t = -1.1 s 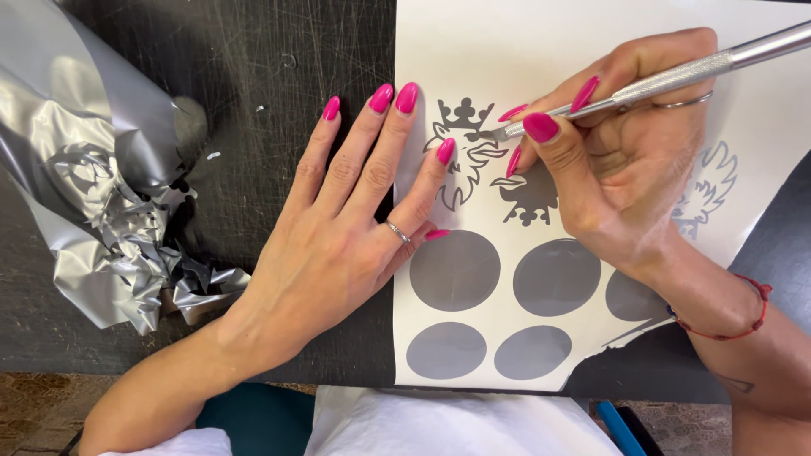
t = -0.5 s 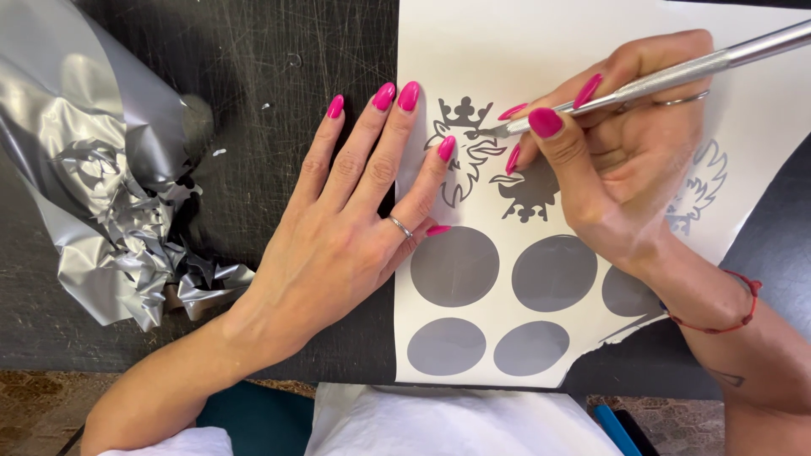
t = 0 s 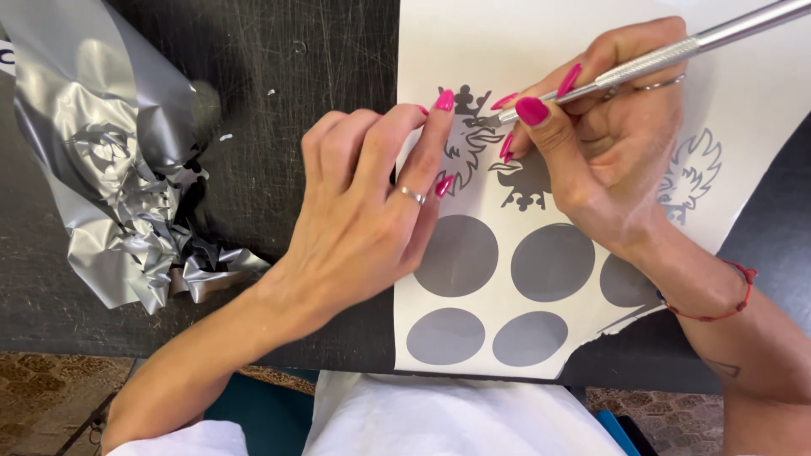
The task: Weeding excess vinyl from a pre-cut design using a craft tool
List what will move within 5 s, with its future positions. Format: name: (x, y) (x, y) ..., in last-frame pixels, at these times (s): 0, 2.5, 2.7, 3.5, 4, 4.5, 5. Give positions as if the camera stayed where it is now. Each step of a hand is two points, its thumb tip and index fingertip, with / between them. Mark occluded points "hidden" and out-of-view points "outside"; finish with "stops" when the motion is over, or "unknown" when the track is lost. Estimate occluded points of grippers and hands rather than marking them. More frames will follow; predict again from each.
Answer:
silver craft knife: (646, 63) (751, 262) (767, 188) outside outside outside outside
white backing sheet with silver vinyl designs: (570, 171) hidden (541, 161) (535, 130) stops
right hand: (528, 95)/(587, 82) (768, 269)/(772, 252) (744, 184)/(742, 164) (710, 155)/(780, 148) (702, 154)/(770, 152) (706, 155)/(773, 153) (714, 152)/(784, 153)

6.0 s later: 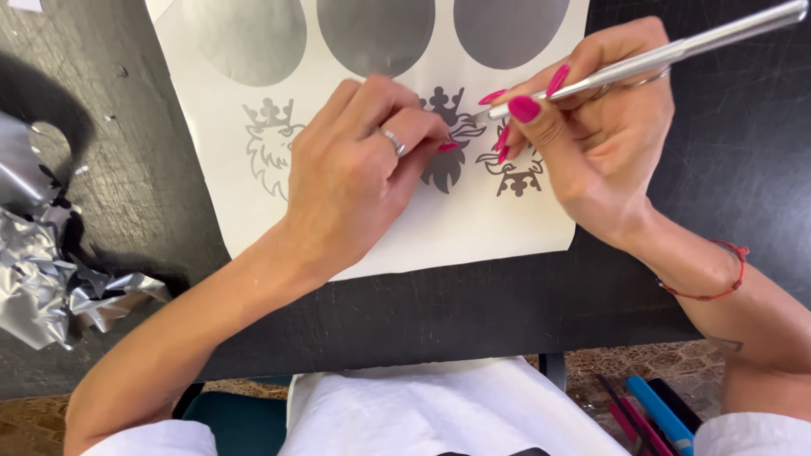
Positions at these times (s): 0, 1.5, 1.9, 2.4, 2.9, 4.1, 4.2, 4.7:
silver craft knife: (646, 61) (596, 87) (594, 94) (606, 79) (605, 83) (584, 106) stops
small piece of excess silver vinyl: (444, 158) (444, 158) (444, 158) (442, 146) (442, 150) (441, 142) stops
left hand: (435, 123)/(435, 126) (378, 119)/(397, 82) (410, 133)/(409, 106) (369, 106)/(413, 120) (386, 93)/(417, 123) (409, 135)/(411, 140) stops
right hand: (512, 100)/(574, 80) (497, 109)/(527, 99) (488, 109)/(521, 111) (494, 110)/(553, 90) (493, 114)/(544, 97) (491, 119)/(505, 122) (487, 119)/(503, 128) (483, 118)/(504, 127)

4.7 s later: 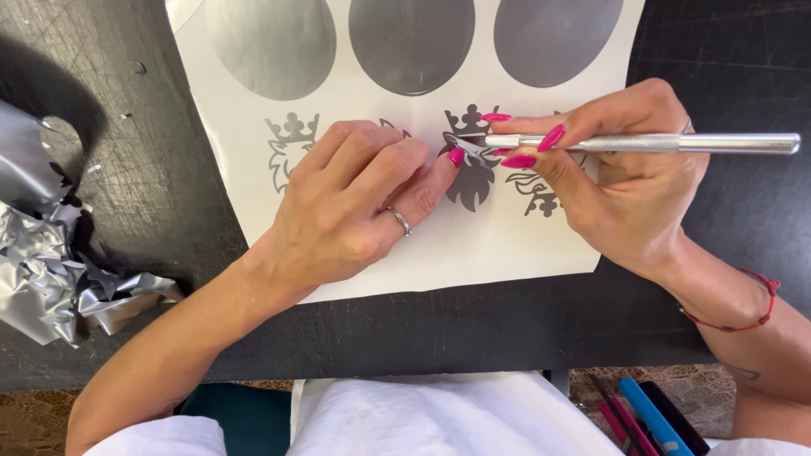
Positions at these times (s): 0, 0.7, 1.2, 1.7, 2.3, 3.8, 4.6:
silver craft knife: (630, 143) (624, 144) (620, 143) (623, 144) (622, 143) (669, 126) (680, 125)
small piece of excess silver vinyl: (470, 156) (471, 157) (471, 158) (477, 160) (475, 171) (475, 170) (484, 174)
left hand: (445, 156)/(445, 160) (438, 155)/(449, 161) (434, 146)/(448, 157) (444, 142)/(455, 150) (439, 170)/(453, 170) (457, 191)/(460, 186) (451, 190)/(465, 194)
right hand: (523, 145)/(543, 155) (520, 146)/(547, 156) (520, 152)/(557, 139) (527, 147)/(566, 139) (525, 148)/(562, 141) (555, 132)/(575, 133) (551, 143)/(605, 130)

